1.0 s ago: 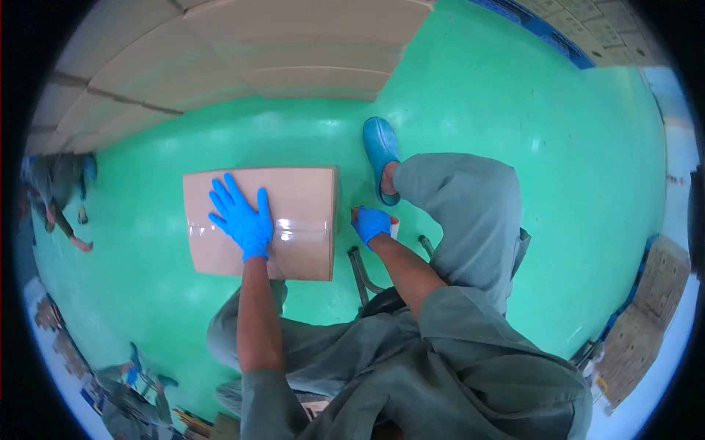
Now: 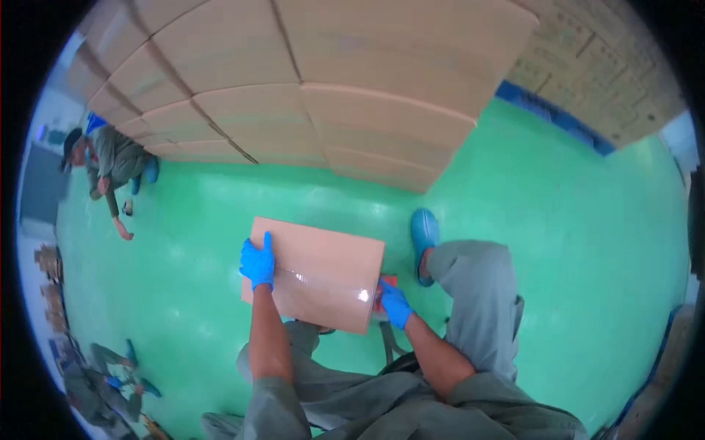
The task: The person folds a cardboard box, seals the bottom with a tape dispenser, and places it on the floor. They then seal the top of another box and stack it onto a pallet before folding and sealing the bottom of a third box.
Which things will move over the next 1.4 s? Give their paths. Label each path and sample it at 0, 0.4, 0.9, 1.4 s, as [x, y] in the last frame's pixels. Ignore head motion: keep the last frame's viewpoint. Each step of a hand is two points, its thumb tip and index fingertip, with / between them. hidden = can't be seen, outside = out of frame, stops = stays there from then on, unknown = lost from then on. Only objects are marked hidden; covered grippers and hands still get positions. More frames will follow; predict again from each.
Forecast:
taped cardboard box with leaf logo: [315, 276] [280, 233] [263, 204] [258, 199]
orange tape dispenser: [384, 295] [368, 280] [396, 302] [314, 257]
left hand: [266, 237]/[244, 243] [254, 264]/[245, 284] [283, 227]/[269, 249] [282, 223]/[265, 241]
right hand: [379, 291]/[372, 282] [370, 281]/[361, 268] [405, 306]/[395, 297] [325, 266]/[312, 258]

